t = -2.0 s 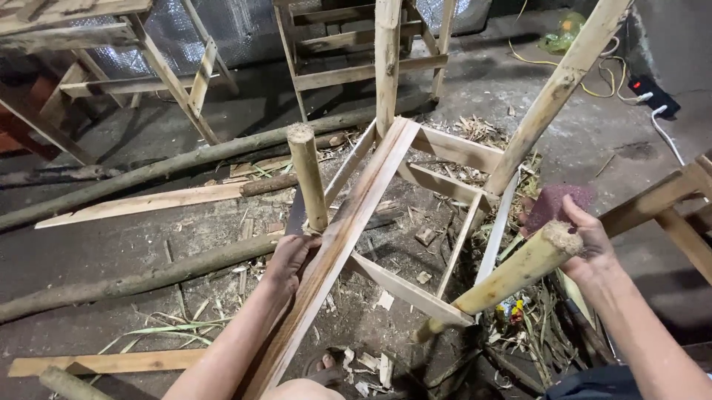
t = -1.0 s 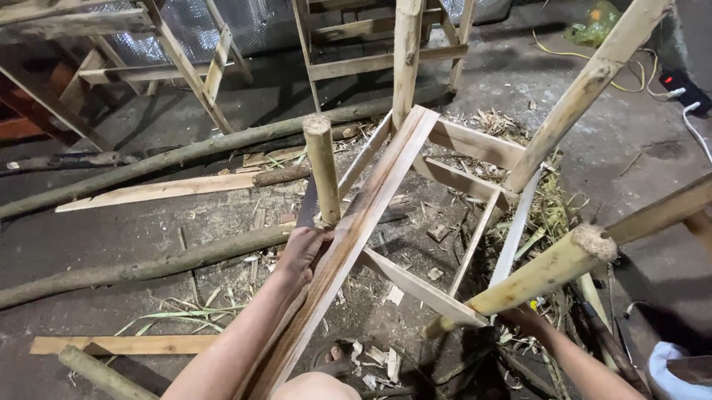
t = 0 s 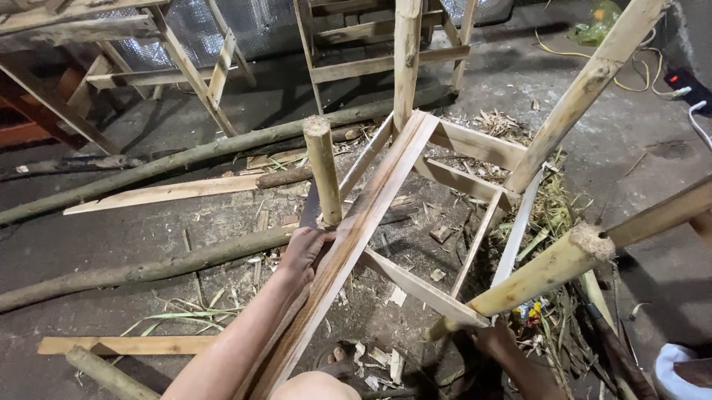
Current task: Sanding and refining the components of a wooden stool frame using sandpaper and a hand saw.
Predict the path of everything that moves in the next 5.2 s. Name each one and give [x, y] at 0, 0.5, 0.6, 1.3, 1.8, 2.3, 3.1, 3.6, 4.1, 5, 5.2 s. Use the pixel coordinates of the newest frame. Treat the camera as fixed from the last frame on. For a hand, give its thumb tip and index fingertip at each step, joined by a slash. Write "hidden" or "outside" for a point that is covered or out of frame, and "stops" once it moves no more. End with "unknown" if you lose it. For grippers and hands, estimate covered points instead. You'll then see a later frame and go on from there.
long pale plank with brown streak: [339, 256] [337, 256] [336, 256] [339, 257] [340, 256] [339, 255] [338, 253] [344, 244] [348, 246] stops
left hand: [321, 228]/[322, 237] [321, 229]/[322, 236] [321, 229]/[323, 237] [325, 230]/[325, 236] [324, 228]/[326, 235] [325, 227]/[324, 234] [328, 230]/[323, 234] [335, 234]/[326, 232] stops
right hand: [465, 333]/[470, 328] [473, 339]/[477, 332] [473, 340]/[481, 338] [464, 328]/[476, 318] [467, 338]/[467, 322] [470, 337]/[458, 321] [464, 340]/[462, 328] [526, 269]/[520, 262] [542, 177]/[533, 188] [524, 216]/[523, 230] [521, 215]/[517, 233]

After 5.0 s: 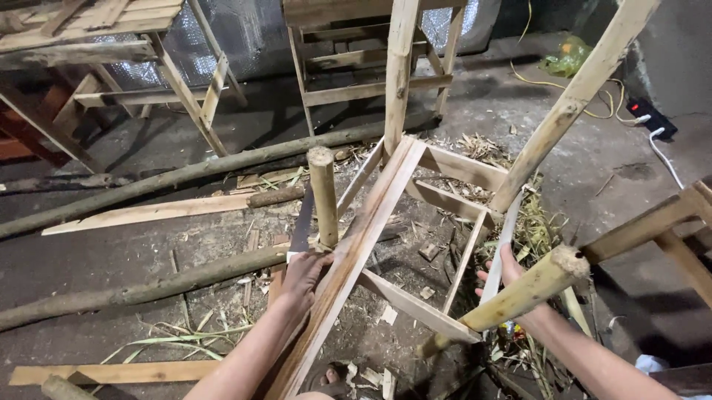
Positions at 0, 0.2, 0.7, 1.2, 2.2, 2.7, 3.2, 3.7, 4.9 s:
right hand: [509, 242]/[507, 254] [505, 241]/[502, 257] [505, 223]/[497, 243] [490, 256]/[495, 266] [485, 252]/[496, 269] [485, 252]/[497, 268] [485, 254]/[496, 270] [496, 225]/[500, 247] [474, 236]/[495, 261]

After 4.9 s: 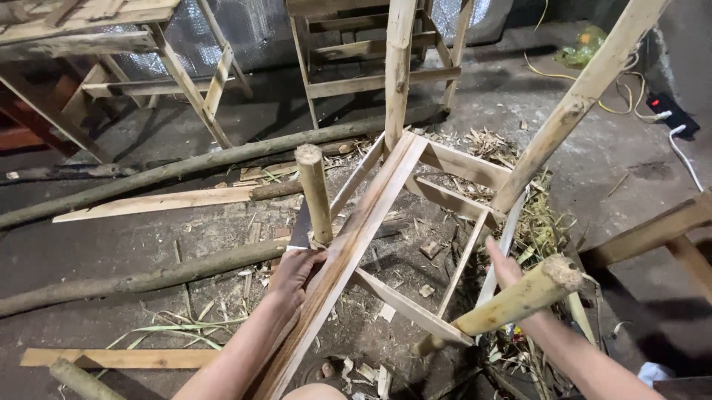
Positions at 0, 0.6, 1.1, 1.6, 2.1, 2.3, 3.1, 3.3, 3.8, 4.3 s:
right hand: [477, 234]/[500, 260] [472, 242]/[498, 266] [480, 247]/[497, 270] [477, 252]/[494, 274] [480, 249]/[503, 272] [485, 244]/[506, 267] [484, 253]/[504, 273] [485, 250]/[500, 268] [480, 253]/[501, 270] [487, 247]/[504, 265]

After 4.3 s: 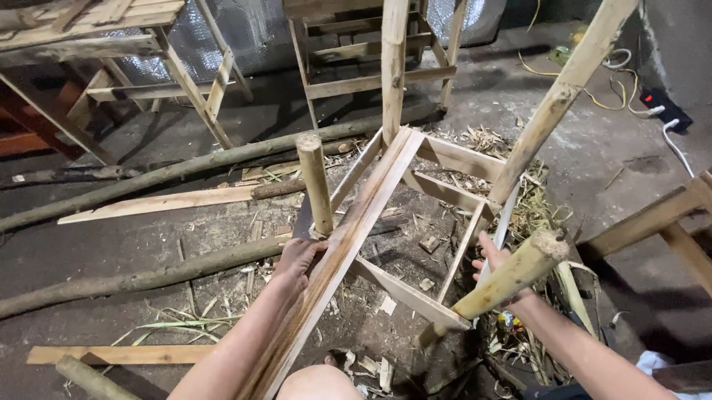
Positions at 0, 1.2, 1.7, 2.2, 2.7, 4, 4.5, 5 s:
dark red sandpaper: hidden hidden hidden hidden [580, 254] [540, 239] [628, 225] hidden
long pale plank with brown streak: [335, 262] [339, 252] [300, 184] [249, 158] [472, 203] [209, 297] [256, 296] [256, 296]
left hand: [325, 244]/[318, 242] [329, 243]/[324, 240] [256, 221]/[256, 209] [207, 146]/[217, 136] [357, 224]/[368, 219] [194, 284]/[190, 279] [320, 272]/[333, 254] [342, 227]/[311, 191]
right hand: [477, 230]/[495, 249] [478, 234]/[496, 253] [506, 250]/[503, 249] [544, 249]/[535, 240] [602, 235]/[590, 228] [567, 253]/[552, 248] [622, 235]/[633, 217] unknown

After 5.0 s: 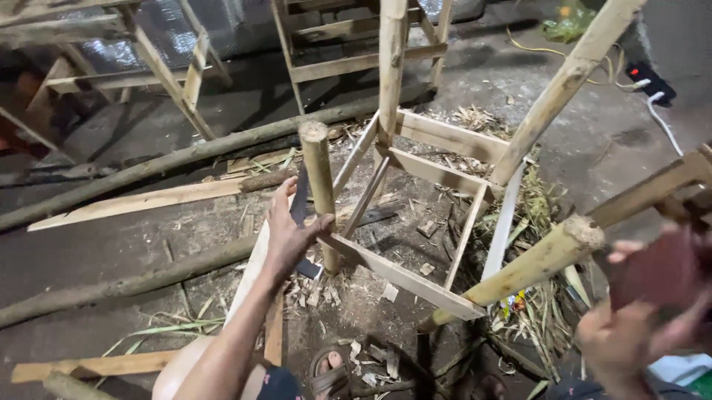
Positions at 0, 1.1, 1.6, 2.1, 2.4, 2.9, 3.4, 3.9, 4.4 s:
dark red sandpaper: hidden [511, 172] [504, 153] [474, 208] [446, 262] [342, 282] [306, 249] hidden hidden
wooden stool frame: [418, 209] [425, 179] [417, 175] [407, 179] [407, 179] [407, 179] [407, 179] [414, 172] [413, 168]
left hand: [336, 215]/[297, 177] [363, 216]/[352, 202] [386, 222]/[360, 196] [320, 221]/[315, 204] [351, 250]/[355, 239] [342, 285]/[324, 250] [298, 225]/[293, 224] [342, 219]/[341, 214] [345, 216]/[338, 205]

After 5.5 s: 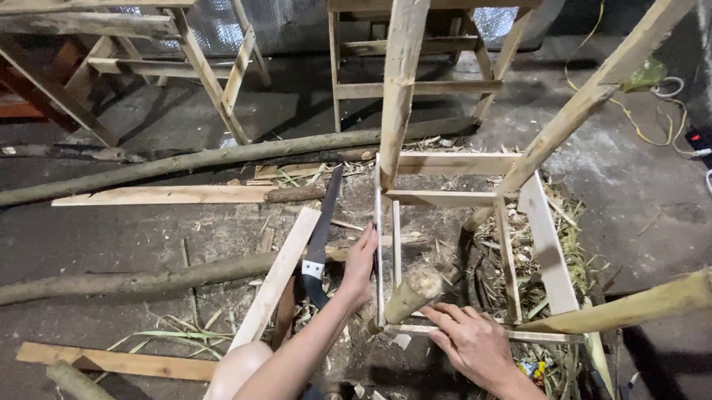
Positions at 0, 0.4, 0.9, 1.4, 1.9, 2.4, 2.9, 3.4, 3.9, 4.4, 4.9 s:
dark red sandpaper: hidden hidden hidden hidden [370, 200] [369, 196] [380, 214] hidden hidden hidden hidden
wooden stool frame: [467, 242] [463, 242] [463, 245] [463, 248] [467, 240] [468, 239] [475, 220] [471, 215] [478, 218] [476, 218] [477, 212]
left hand: [376, 232]/[373, 223] [379, 181]/[374, 171] [382, 250]/[374, 230] [375, 213]/[372, 201] [396, 201]/[370, 195] [389, 209]/[374, 190] [407, 219]/[382, 199] [392, 208]/[380, 202] [418, 255]/[397, 233] [424, 271]/[403, 249] [376, 168]/[374, 164]
right hand: [431, 330]/[426, 306] [431, 331]/[424, 308] [434, 330]/[427, 307] [428, 330]/[421, 307] [604, 332]/[656, 319] [539, 306]/[581, 305] [564, 255]/[585, 238] [559, 247]/[575, 240] [573, 254]/[581, 250] [570, 252]/[566, 248] [569, 245]/[589, 244]

